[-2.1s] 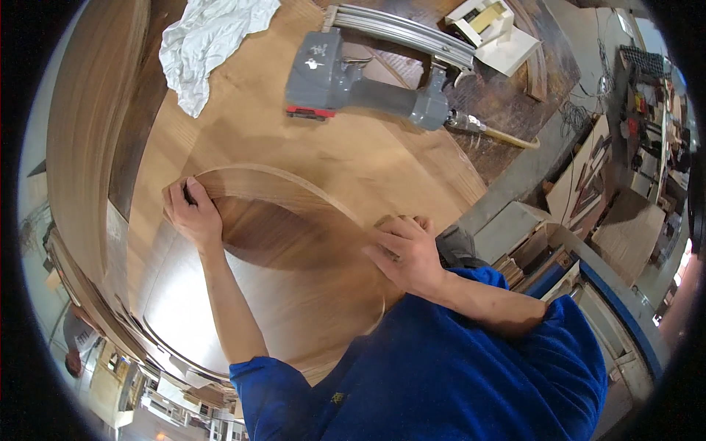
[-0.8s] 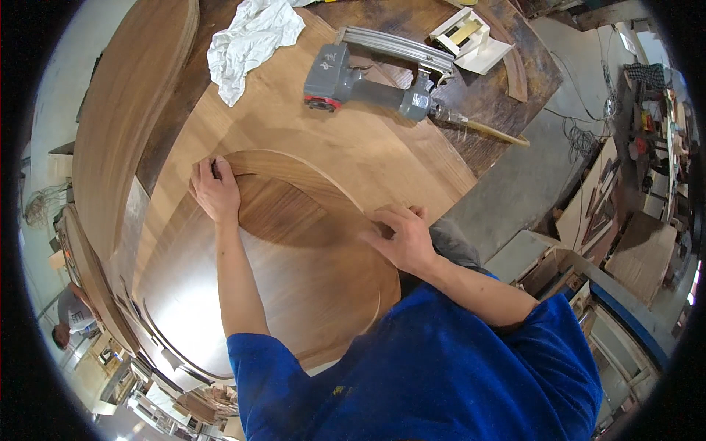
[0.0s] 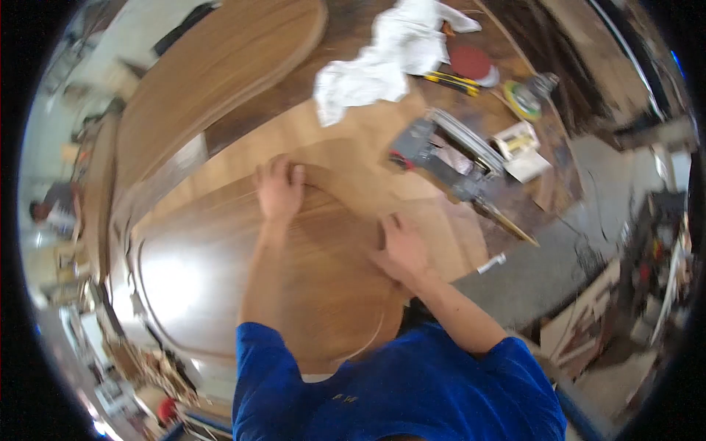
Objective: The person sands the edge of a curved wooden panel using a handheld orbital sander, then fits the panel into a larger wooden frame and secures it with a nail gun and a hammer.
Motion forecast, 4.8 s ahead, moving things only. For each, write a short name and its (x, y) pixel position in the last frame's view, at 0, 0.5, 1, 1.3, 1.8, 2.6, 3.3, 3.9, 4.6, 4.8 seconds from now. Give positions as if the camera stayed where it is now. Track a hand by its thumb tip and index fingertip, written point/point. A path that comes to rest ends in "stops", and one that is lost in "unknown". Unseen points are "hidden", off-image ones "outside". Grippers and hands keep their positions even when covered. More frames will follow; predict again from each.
curved wooden trim strip: (352, 195) (343, 181) (367, 256) (436, 274) (467, 258) (482, 220) (484, 230) (483, 226) (471, 222) (470, 222)
handheld orbital sander with yellow pad: (529, 95) (529, 95) (529, 95) (529, 95) (515, 94) (557, 315) (502, 274) (505, 270) (510, 274) (512, 273)
left hand: (297, 169)/(289, 158) (306, 267)/(296, 257) (343, 220)/(346, 191) (459, 213)/(447, 173) (508, 276)/(517, 251) (503, 249)/(523, 239) (488, 244)/(512, 229) (493, 249)/(513, 233) stops
right hand: (366, 247)/(382, 219) (370, 230)/(382, 200) (394, 306)/(388, 290) (481, 272)/(477, 248) (514, 97)/(509, 67) (562, 323)/(570, 313) (506, 280)/(515, 272) (512, 276)/(516, 267) (520, 278)/(521, 272) (524, 276)/(523, 271)

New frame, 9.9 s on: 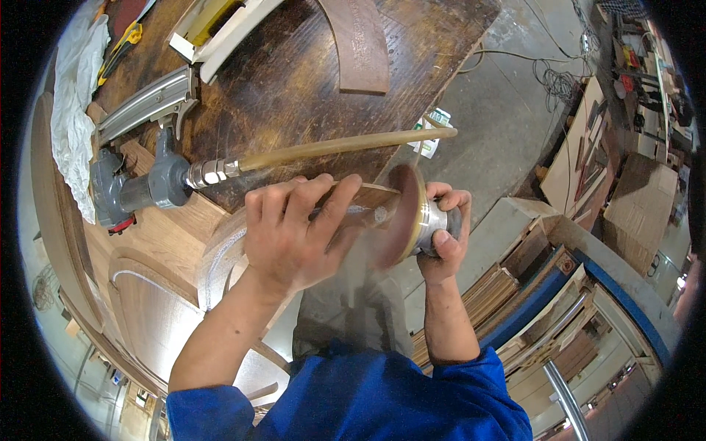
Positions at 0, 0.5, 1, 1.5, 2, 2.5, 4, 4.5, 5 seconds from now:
curved wooden trim strip: (229, 235) (230, 234) (230, 233) (229, 234) (228, 234) (225, 237) outside (221, 391) (120, 273)
handheld orbital sander with yellow pad: (422, 219) (423, 219) (423, 220) (423, 220) (419, 221) (426, 232) outside stops
left hand: (344, 226)/(356, 181) (347, 226)/(357, 180) (345, 227)/(356, 181) (346, 226)/(354, 180) (349, 223)/(355, 178) (349, 225)/(358, 185) (223, 439)/(197, 428) (187, 425)/(161, 410) (118, 283)/(104, 267)
right hand: (442, 232)/(445, 204) (441, 234)/(444, 204) (441, 233)/(444, 205) (439, 234)/(442, 204) (437, 235)/(441, 204) (451, 248)/(456, 212) (332, 349)/(308, 323) (292, 367)/(278, 344) (165, 307)/(151, 279)

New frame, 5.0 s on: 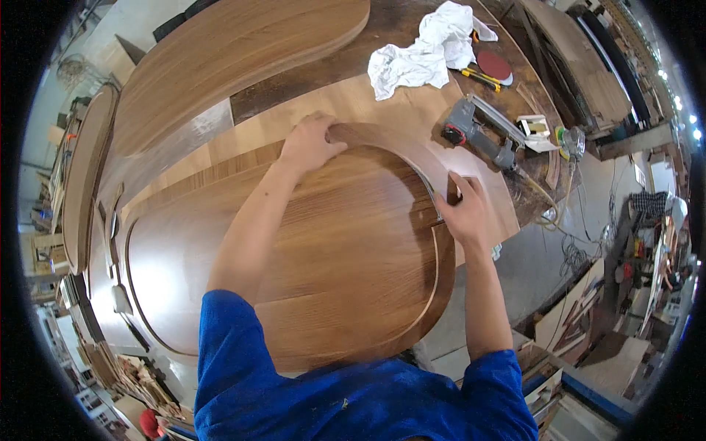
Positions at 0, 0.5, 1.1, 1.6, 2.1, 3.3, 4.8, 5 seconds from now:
curved wooden trim strip: (404, 146) (389, 148) (392, 151) (397, 159) (400, 165) (398, 169) (399, 170) (389, 175)
left hand: (342, 145)/(336, 124) (327, 150)/(322, 130) (319, 148)/(320, 125) (320, 148)/(318, 125) (317, 148)/(311, 130) (381, 149)/(381, 148) (368, 160)/(375, 136) (312, 162)/(313, 131)
right hand: (440, 194)/(453, 174) (423, 199)/(438, 176) (429, 228)/(447, 211) (430, 234)/(451, 224) (426, 231)/(445, 225) (431, 242)/(440, 220) (422, 246)/(443, 221) (421, 248)/(442, 224)

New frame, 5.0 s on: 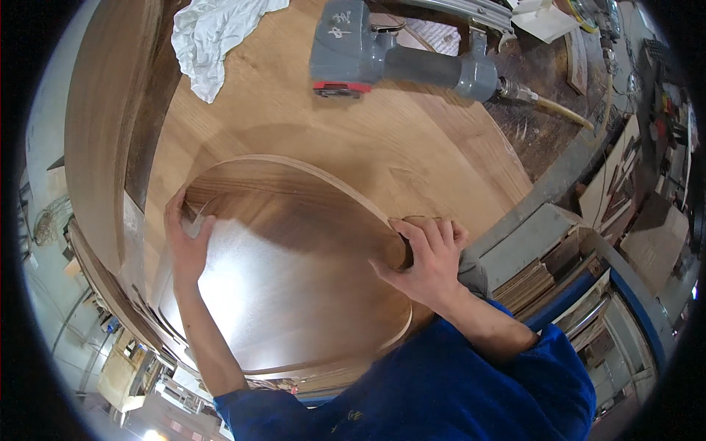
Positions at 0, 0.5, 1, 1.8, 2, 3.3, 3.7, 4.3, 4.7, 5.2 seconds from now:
curved wooden trim strip: (296, 178) (292, 166) (291, 168) (303, 183) (303, 182) (295, 176) (305, 180) (290, 170) (281, 160) (280, 155)
left hand: (211, 215)/(187, 186) (206, 204)/(188, 186) (211, 205)/(191, 188) (290, 207)/(304, 164) (290, 207)/(305, 162) (348, 231)/(368, 205) (351, 226)/(366, 209) (214, 210)/(185, 181) (209, 206)/(191, 186) (213, 202)/(193, 182)
right hand: (382, 257)/(398, 222) (387, 250)/(405, 221) (390, 249)/(407, 218) (380, 256)/(396, 225) (378, 256)/(395, 225) (381, 253)/(396, 225) (379, 250)/(396, 220) (388, 246)/(406, 216) (394, 239)/(416, 212) (399, 237)/(417, 213)

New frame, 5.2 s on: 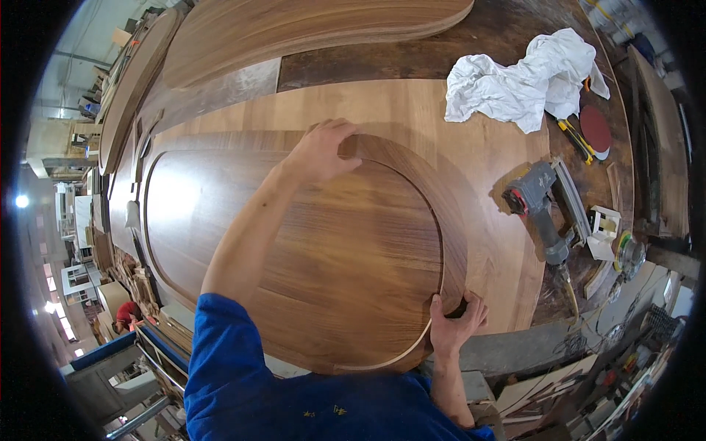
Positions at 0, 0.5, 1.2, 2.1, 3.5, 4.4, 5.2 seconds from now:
curved wooden trim strip: (437, 190) (435, 197) (415, 212) (420, 211) (420, 211) (419, 210) (424, 208)
left hand: (355, 159)/(357, 131) (352, 160)/(358, 131) (333, 159)/(341, 134) (345, 156)/(340, 128) (334, 160)/(340, 134) (335, 153)/(338, 129) (343, 155)/(343, 130)

